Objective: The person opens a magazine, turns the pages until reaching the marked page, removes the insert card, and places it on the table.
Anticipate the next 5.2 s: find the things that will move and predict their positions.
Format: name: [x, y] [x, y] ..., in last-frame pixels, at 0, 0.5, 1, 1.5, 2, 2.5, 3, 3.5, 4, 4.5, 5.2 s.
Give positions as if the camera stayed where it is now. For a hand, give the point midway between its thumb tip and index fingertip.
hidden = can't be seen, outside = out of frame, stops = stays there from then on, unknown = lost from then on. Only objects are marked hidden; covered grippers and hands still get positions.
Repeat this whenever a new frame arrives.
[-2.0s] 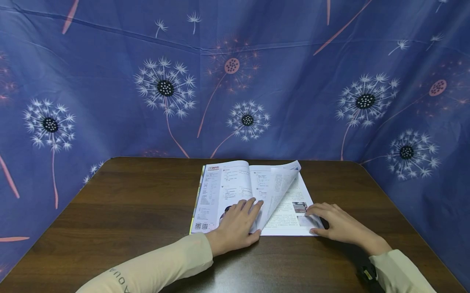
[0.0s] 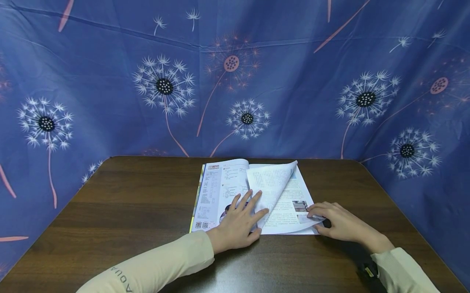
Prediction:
left hand: [270, 221] [267, 220] [269, 222] [267, 226] [267, 228] [269, 229] [267, 226] [267, 224] [268, 215] [270, 211] [271, 217]
right hand: [318, 225] [318, 223] [319, 221] [319, 218] [318, 214] [318, 211] [319, 206] [322, 199] [318, 206] [315, 217] [315, 226]

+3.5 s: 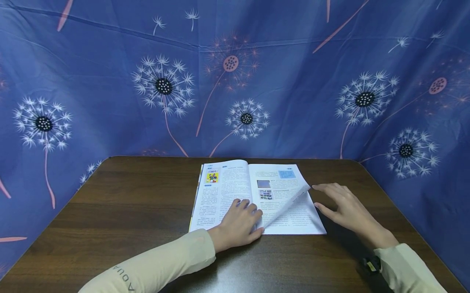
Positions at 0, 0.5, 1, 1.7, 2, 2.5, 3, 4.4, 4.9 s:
left hand: [266, 224] [268, 215] [269, 211] [271, 217] [271, 218] unknown
right hand: [321, 199] [318, 206] [314, 216] [315, 226] [315, 228] [315, 228] [316, 228] [319, 218] [319, 216]

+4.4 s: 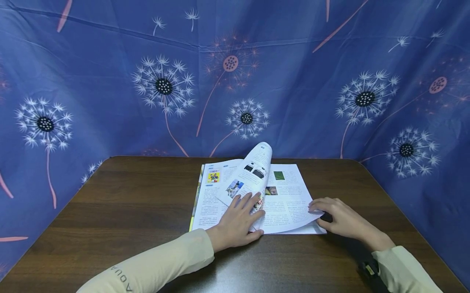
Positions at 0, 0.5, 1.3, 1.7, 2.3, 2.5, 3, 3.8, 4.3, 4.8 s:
left hand: [268, 224] [268, 226] [269, 225] [268, 224] [266, 223] [265, 223] [266, 220] [267, 214] stops
right hand: [319, 218] [319, 215] [319, 211] [319, 209] [322, 201] [322, 200] [315, 209] [312, 225] stops

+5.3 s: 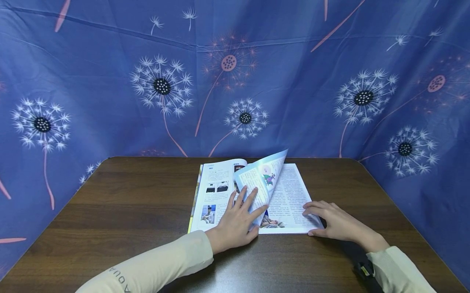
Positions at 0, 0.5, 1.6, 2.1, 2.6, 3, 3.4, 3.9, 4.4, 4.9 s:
right hand: [312, 228] [312, 227] [314, 227] [316, 221] [316, 215] [316, 212] [317, 210] [317, 209] [316, 208] [318, 203]

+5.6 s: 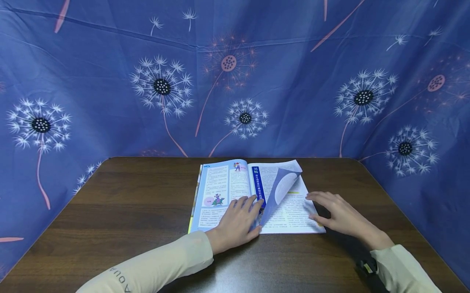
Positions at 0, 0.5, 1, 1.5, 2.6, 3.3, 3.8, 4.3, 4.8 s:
left hand: [267, 215] [268, 212] [270, 215] [269, 217] [267, 218] [267, 222] [264, 225] [265, 225] [268, 225]
right hand: [315, 209] [310, 222] [311, 226] [311, 226] [312, 228] [314, 227] [316, 224] [316, 220] [317, 215]

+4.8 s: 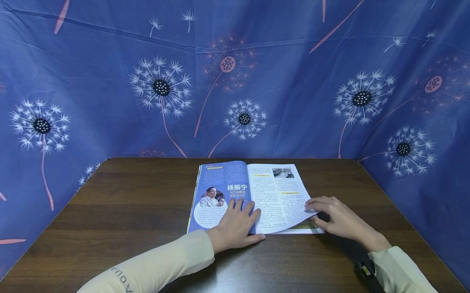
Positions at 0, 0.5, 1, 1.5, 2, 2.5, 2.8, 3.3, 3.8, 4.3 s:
left hand: [267, 226] [267, 225] [268, 225] [266, 223] [264, 220] [265, 213] [265, 210] [268, 215] stops
right hand: [316, 215] [315, 212] [316, 211] [317, 205] [317, 199] [313, 208] [311, 215] [310, 220] [309, 222] [310, 226]

